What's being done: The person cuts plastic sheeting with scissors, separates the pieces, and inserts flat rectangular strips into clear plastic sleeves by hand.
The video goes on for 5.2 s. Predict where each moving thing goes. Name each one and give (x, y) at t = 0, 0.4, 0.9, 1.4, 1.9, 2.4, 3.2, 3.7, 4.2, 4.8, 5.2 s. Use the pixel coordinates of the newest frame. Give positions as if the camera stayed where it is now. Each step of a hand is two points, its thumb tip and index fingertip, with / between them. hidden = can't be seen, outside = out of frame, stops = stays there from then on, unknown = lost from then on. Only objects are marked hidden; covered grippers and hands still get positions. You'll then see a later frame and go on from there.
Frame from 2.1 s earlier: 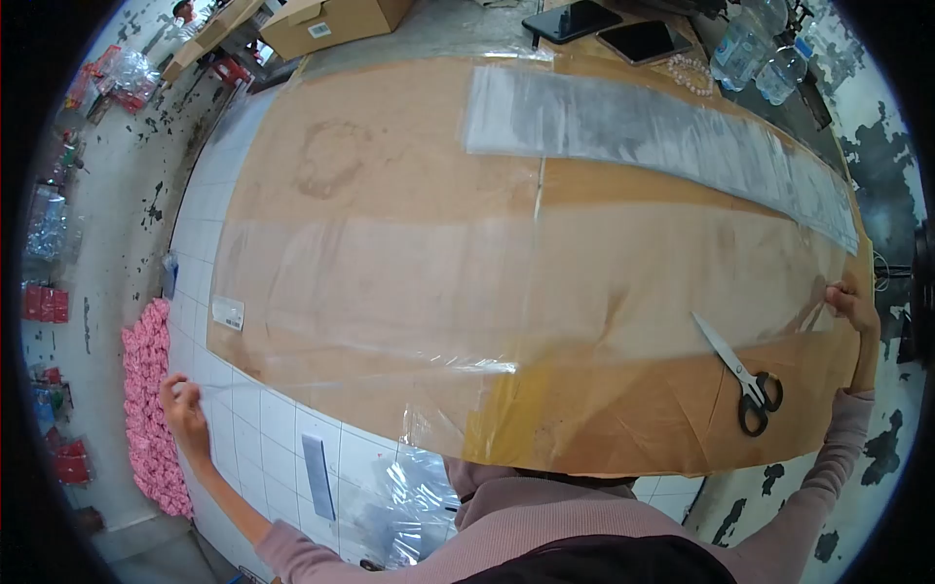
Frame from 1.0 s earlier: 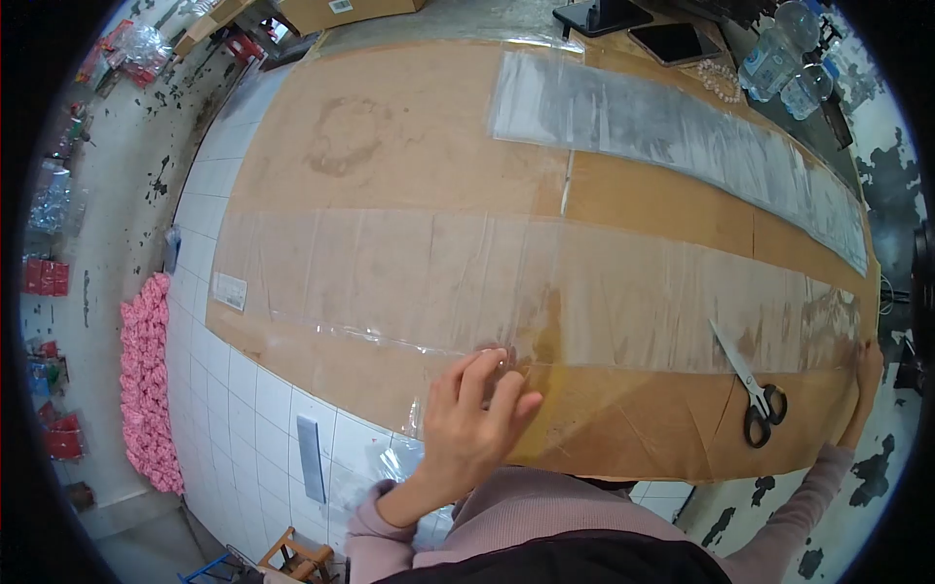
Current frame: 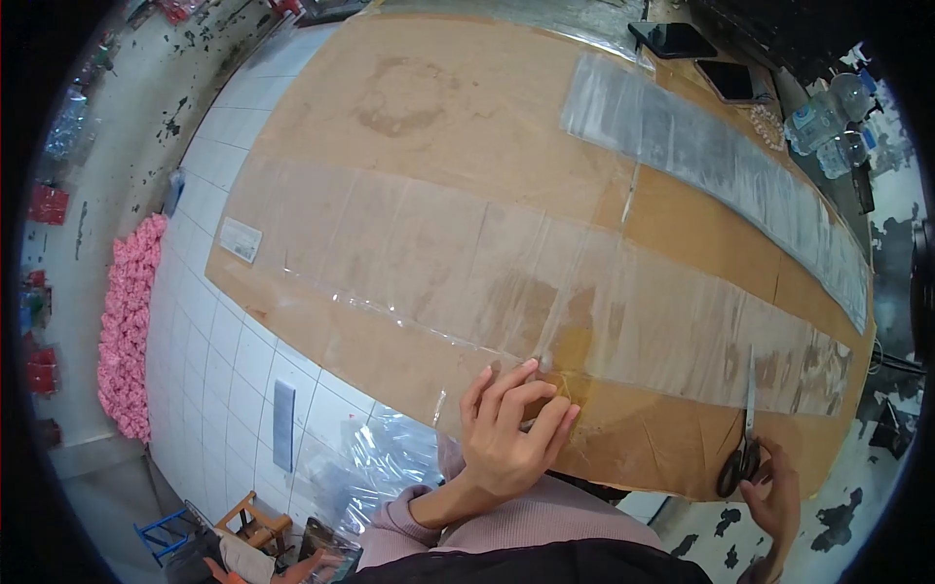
black-handled scissors: (748, 434) (749, 471) (782, 448) (690, 441) (664, 430) (654, 427) (651, 416) (660, 413) (696, 419) (668, 454) (684, 455)
long clear plastic sheet: (541, 292) (544, 302) (539, 300) (513, 297) (511, 300) (511, 299) (514, 296) (531, 293) (555, 294) (577, 305) (612, 316)
left hand: (566, 409)/(561, 404) (566, 418)/(568, 409) (555, 420)/(564, 415) (543, 423)/(573, 415) (545, 434)/(574, 421) (546, 431)/(575, 422) (562, 425)/(570, 421) (522, 382)/(517, 329) (526, 377)/(530, 367) (525, 370)/(541, 375) (596, 402)/(612, 398)
right hand: (753, 484)/(764, 441) (740, 506)/(753, 459) (746, 518)/(750, 464) (687, 489)/(691, 451) (662, 475)/(663, 439) (657, 472)/(660, 437) (656, 456)/(662, 430) (667, 448)/(674, 433) (702, 454)/(704, 438) (695, 484)/(693, 457) (694, 437)/(712, 384)

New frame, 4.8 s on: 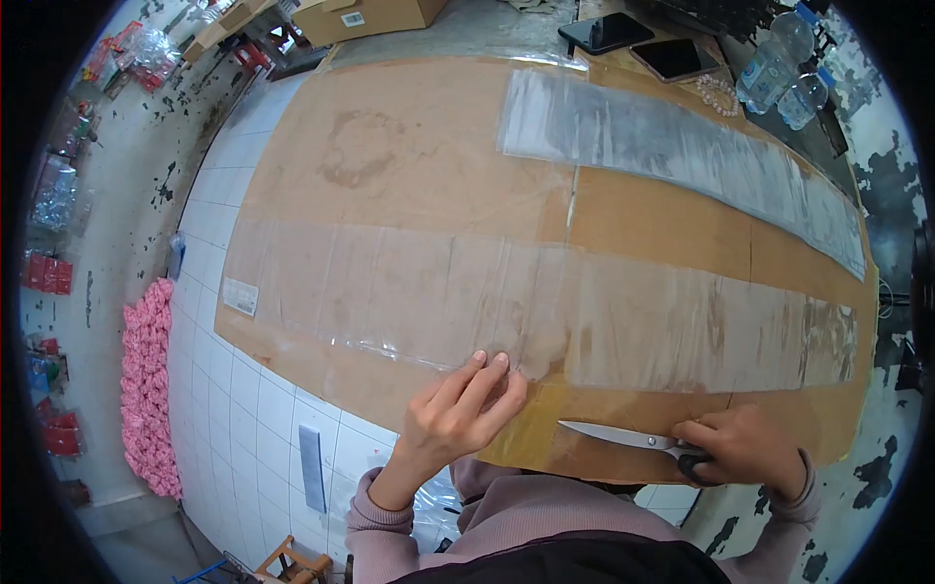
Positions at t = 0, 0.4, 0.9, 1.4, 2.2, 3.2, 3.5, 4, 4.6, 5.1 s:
black-handled scissors: (657, 442) (654, 442) (654, 442) (654, 442) (654, 442) (654, 519) (656, 508) (657, 490) stops
long clear plastic sheet: (533, 312) (560, 317) (574, 350) (581, 350) (587, 345) (623, 376) (628, 380) (627, 382) (623, 381) (619, 379)
left hand: (494, 379)/(508, 381) (560, 400)/(573, 394) (595, 421)/(548, 436) (545, 557)/(524, 499) (585, 456)/(584, 456) (610, 430)/(657, 426) (636, 436)/(681, 432) (640, 435)/(678, 439) stops
right hand: (692, 469)/(686, 443) (665, 422)/(671, 367) (664, 405)/(668, 394) (684, 413)/(697, 413) (695, 401)/(704, 392) (636, 574)/(647, 519) (624, 542)/(634, 512) (628, 521)/(646, 492) stops

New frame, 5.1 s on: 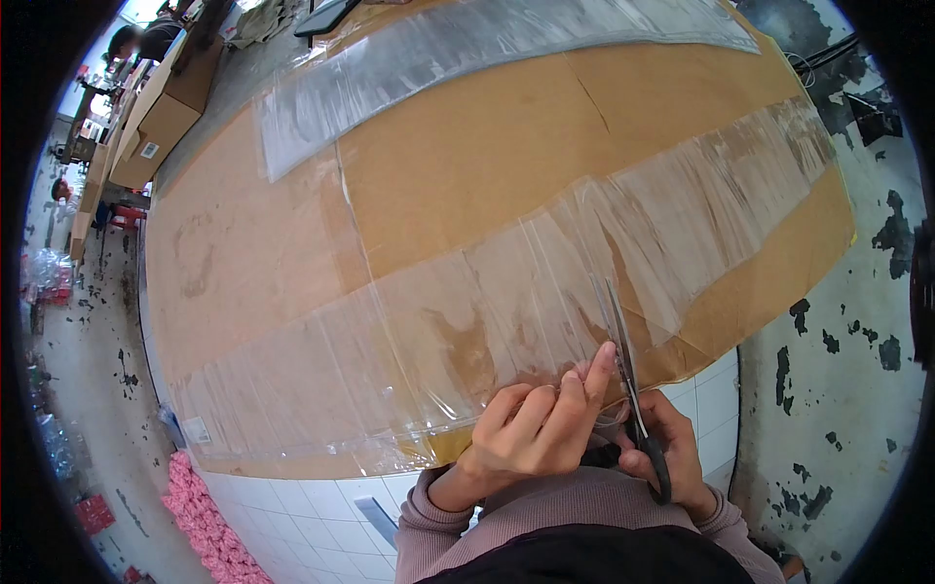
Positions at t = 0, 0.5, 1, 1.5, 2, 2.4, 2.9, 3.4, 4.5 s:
black-handled scissors: (634, 403) (634, 399) (635, 399) (627, 402) (582, 357) stops
long clear plastic sheet: (489, 321) (489, 322) (486, 322) (476, 317) (383, 335) (253, 420) (199, 451) (172, 395) (294, 374)
clear plastic sleeve piece: hidden hidden hidden hidden hidden (648, 188) (798, 122) (549, 50) (570, 89)
left hand: (566, 367)/(607, 353) (567, 368)/(606, 353) (568, 364)/(605, 354) (529, 353)/(548, 321) (401, 371)/(386, 337) (358, 431)/(340, 415) (156, 491)/(153, 474) (218, 408)/(214, 350) (464, 395)/(456, 340)
right hand: (611, 462)/(624, 414) (609, 460)/(624, 417) (607, 457)/(625, 415) (614, 468)/(628, 427) (628, 382)/(632, 328) (657, 232)/(657, 215) (832, 98)/(826, 88) (377, 53)/(347, 24) (738, 109)/(733, 58)

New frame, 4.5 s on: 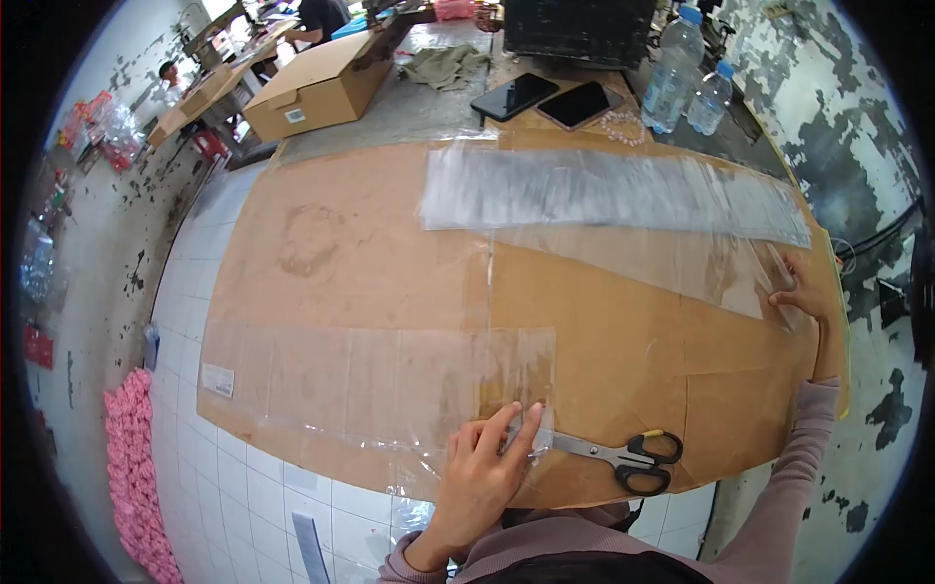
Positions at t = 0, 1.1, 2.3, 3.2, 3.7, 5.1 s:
long clear plastic sheet: (387, 388) (393, 399) (417, 401) (408, 395) (408, 395) (421, 391)
clear plastic sleeve piece: (657, 251) (623, 199) stops
left hand: (518, 455)/(538, 413) (567, 473)/(577, 449) (565, 465)/(544, 435) (547, 405)/(547, 341) (545, 406)/(537, 342) (545, 387)/(549, 388)
right hand: (774, 301)/(784, 258) (593, 400)/(571, 357) (589, 409)/(564, 405) (590, 407)/(568, 402) (565, 342)/(564, 369) (553, 379)/(559, 375)

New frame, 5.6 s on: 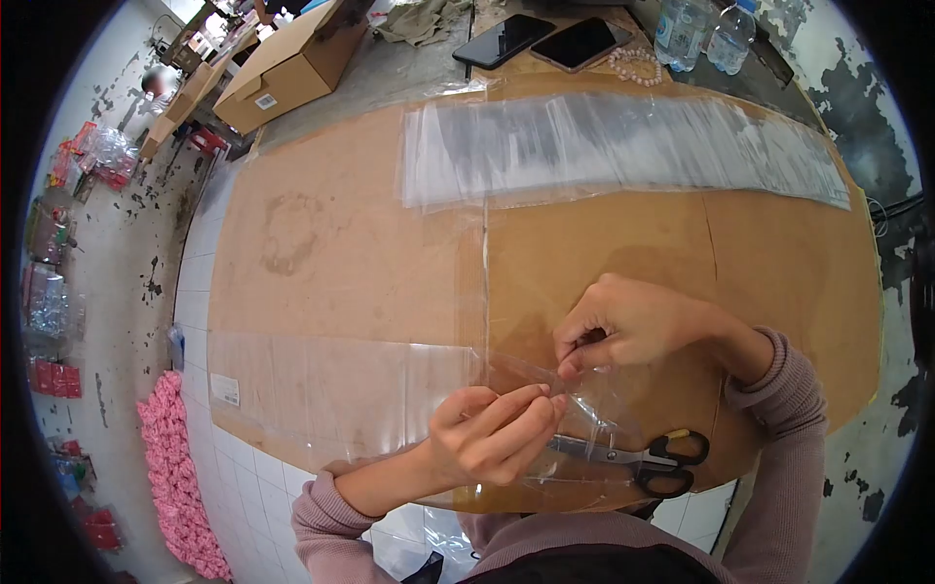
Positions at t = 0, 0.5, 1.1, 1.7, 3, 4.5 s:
long clear plastic sheet: (409, 400) (416, 394) (412, 401) (376, 398) (399, 405) (481, 366)
left hand: (546, 403)/(556, 400) (554, 428)/(559, 423) (556, 398)/(557, 381) (551, 423)/(570, 400) (529, 361)/(517, 344) (433, 335)/(392, 313)
right hand: (578, 370)/(576, 373) (576, 332)/(589, 335) (578, 338)/(590, 340) (579, 342)/(590, 345) (598, 360)/(594, 353) (806, 258)/(804, 248)

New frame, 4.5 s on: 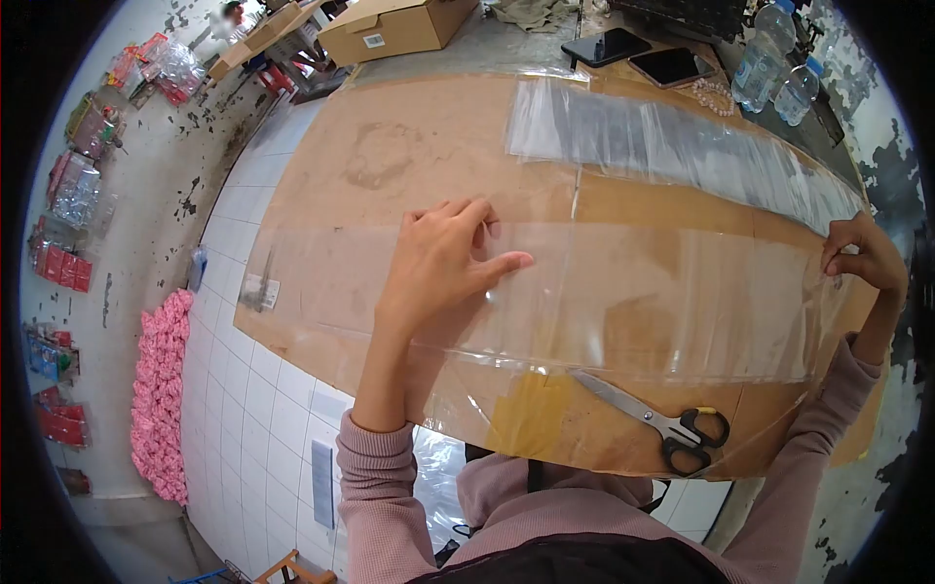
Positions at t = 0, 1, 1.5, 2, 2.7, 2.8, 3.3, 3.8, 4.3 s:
long clear plastic sheet: (555, 299) (562, 318) (523, 304) (557, 272) (532, 257) (536, 251) (617, 278) (447, 483) (411, 335)
left hand: (521, 259)/(485, 232) (536, 270)/(529, 261) (678, 371)/(694, 297) (454, 271)/(419, 215) (273, 202)/(267, 203) (287, 188)/(291, 182) (408, 327)/(410, 322) (360, 497)/(327, 509) (523, 469)/(493, 398)
right hand: (830, 274)/(830, 267) (868, 282)/(869, 261) (728, 347)/(719, 324) (855, 294)/(855, 284) (900, 341)/(910, 324) (896, 334)/(907, 313) (900, 282)/(902, 253) unknown

